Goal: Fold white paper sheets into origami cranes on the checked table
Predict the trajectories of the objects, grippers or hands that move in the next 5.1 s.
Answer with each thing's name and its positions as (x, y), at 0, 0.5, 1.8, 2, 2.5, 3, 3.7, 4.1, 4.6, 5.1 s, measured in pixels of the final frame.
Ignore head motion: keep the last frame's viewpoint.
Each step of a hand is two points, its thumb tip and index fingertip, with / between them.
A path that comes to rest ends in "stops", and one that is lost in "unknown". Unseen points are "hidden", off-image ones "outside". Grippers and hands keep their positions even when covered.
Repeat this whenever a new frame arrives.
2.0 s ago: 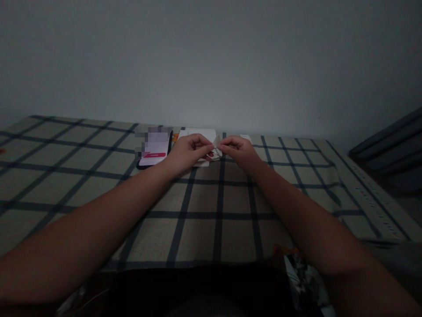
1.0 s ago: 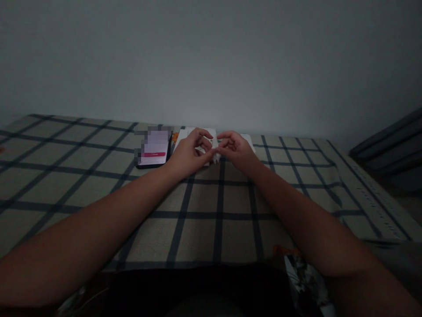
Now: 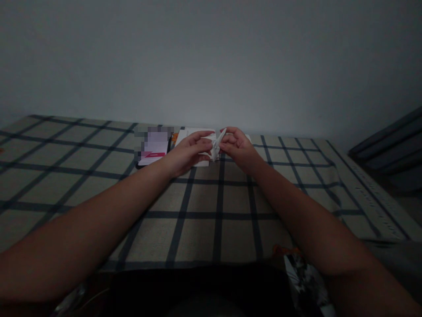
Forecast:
left hand: (214, 146)/(215, 136) (216, 149)/(212, 148) (217, 153)/(215, 146) (214, 150)/(211, 147) (213, 150)/(213, 149) (208, 149)/(211, 148) (207, 150)/(211, 147) (209, 146)/(212, 140) (214, 141)/(208, 144) (208, 140)/(205, 126)
right hand: (219, 146)/(222, 132) (217, 146)/(219, 137) (223, 140)/(223, 150) (219, 145)/(219, 144) (221, 148)/(220, 149) (221, 150)/(221, 152) (222, 151)/(217, 150) (221, 151)/(218, 153) (219, 151)/(220, 154) (222, 149)/(216, 147)

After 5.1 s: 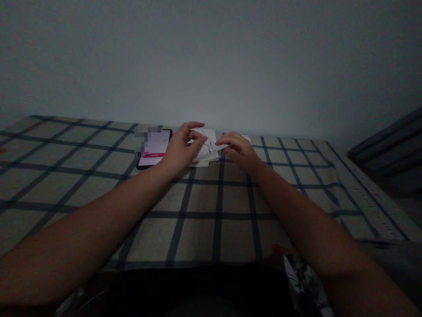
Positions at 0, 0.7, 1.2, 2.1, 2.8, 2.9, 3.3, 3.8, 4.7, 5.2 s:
left hand: (208, 141)/(204, 127) (214, 141)/(205, 151) (211, 140)/(210, 144) (209, 143)/(210, 144) (211, 144)/(209, 137) (210, 143)/(209, 135) (207, 140)/(204, 133) (204, 138)/(203, 132) (211, 145)/(210, 142) (211, 144)/(209, 145)
right hand: (222, 150)/(215, 147) (216, 150)/(218, 142) (218, 148)/(219, 138) (220, 147)/(220, 138) (220, 151)/(223, 148) (220, 149)/(221, 146) (220, 144)/(223, 144) (222, 141)/(225, 142) (225, 139)/(225, 145) (221, 152)/(217, 149)

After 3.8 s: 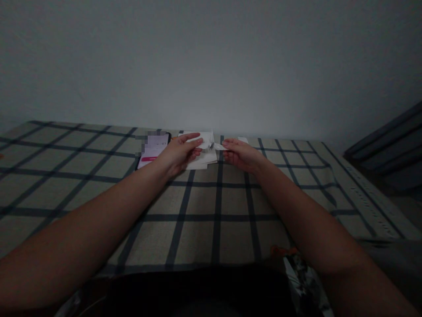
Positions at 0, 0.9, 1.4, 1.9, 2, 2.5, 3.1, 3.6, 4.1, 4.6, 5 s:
white origami crane: (212, 145) (215, 147) (213, 152) (244, 132) (242, 138) (240, 143) (242, 140) (220, 145) (228, 147) (231, 145) (239, 136)
white paper strip: (243, 140) (243, 140) (243, 140) (243, 140) (243, 140) (247, 148) (248, 147) (228, 145) stops
left hand: (203, 141)/(201, 135) (210, 148)/(209, 145) (210, 147)/(208, 148) (209, 155)/(211, 146) (210, 157)/(213, 148) (211, 159)/(214, 153) (211, 161)/(215, 156) stops
right hand: (220, 144)/(223, 145) (224, 142)/(223, 148) (220, 155)/(216, 152) (251, 137)/(249, 134) (251, 140)/(249, 139) (248, 144)/(244, 144) (245, 143)/(247, 144) (225, 148)/(226, 147) (238, 151)/(231, 149) (237, 148)/(237, 144) (246, 137)/(248, 133)

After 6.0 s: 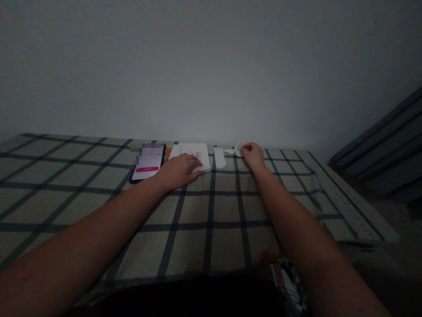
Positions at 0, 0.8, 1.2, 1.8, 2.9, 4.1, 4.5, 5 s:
white paper sheet with printed drawing: (192, 152) (192, 152) (192, 152) (196, 157) (197, 156) (201, 156) (203, 156) (205, 154)
left hand: (205, 173)/(202, 166) (204, 170)/(200, 170) (204, 169)/(198, 171) (196, 163)/(199, 160) (201, 167)/(204, 164) (198, 171)/(194, 160) (201, 169)/(187, 155) (202, 169)/(187, 157)
right hand: (244, 150)/(243, 148) (208, 171)/(203, 170) (208, 168)/(206, 171) (211, 165)/(211, 168) (211, 160)/(213, 165) (214, 156)/(214, 162) (214, 155)/(217, 162) (219, 152)/(220, 158)

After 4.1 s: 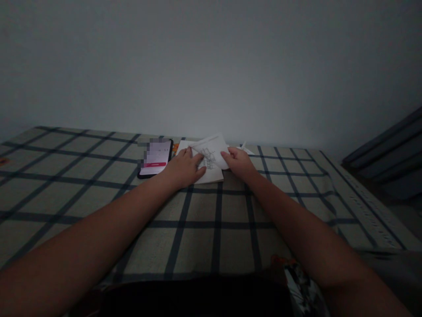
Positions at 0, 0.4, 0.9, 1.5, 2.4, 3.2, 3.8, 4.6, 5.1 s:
white paper sheet with printed drawing: (210, 152) (212, 153) (214, 150) (218, 149) (223, 141) (247, 131) (220, 142) (201, 150) (202, 149)
left hand: (206, 168)/(202, 156) (208, 166)/(194, 151) (209, 166)/(194, 153) (211, 167)/(195, 153) (208, 163)/(199, 147) (213, 167)/(205, 152) (214, 173)/(210, 154) (196, 145)/(199, 138) (195, 141)/(198, 139)
right hand: (222, 153)/(222, 159) (223, 152)/(226, 160) (227, 149)/(228, 156) (232, 145)/(232, 152) (231, 143)/(232, 147) (254, 135)/(249, 134) (233, 144)/(230, 140) (219, 164)/(214, 163) (211, 171)/(210, 170)

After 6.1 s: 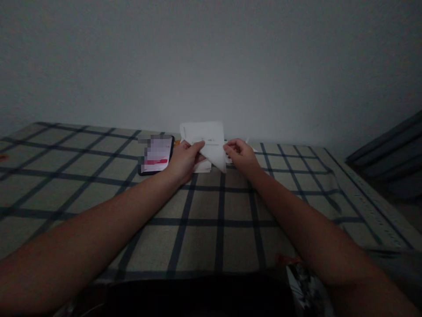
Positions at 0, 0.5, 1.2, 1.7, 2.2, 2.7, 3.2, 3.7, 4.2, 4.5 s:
white paper sheet with printed drawing: (207, 144) (211, 147) (210, 148) (210, 148) (210, 149) (210, 148) (210, 147) (204, 142) (201, 140) (199, 137)
left hand: (205, 143)/(202, 140) (213, 147)/(210, 143) (213, 149)/(210, 142) (212, 149)/(210, 142) (212, 148)/(210, 143) (203, 138)/(206, 141) (214, 151)/(214, 146) (211, 146)/(208, 140) (208, 144)/(205, 137) (206, 142)/(203, 136)
right hand: (224, 147)/(225, 148) (221, 149)/(225, 155) (222, 149)/(222, 153) (222, 149)/(223, 155) (221, 150)/(223, 155) (221, 150)/(222, 154) (222, 149)/(224, 153) (221, 151)/(221, 153) (219, 153)/(218, 157) (217, 157)/(217, 160)

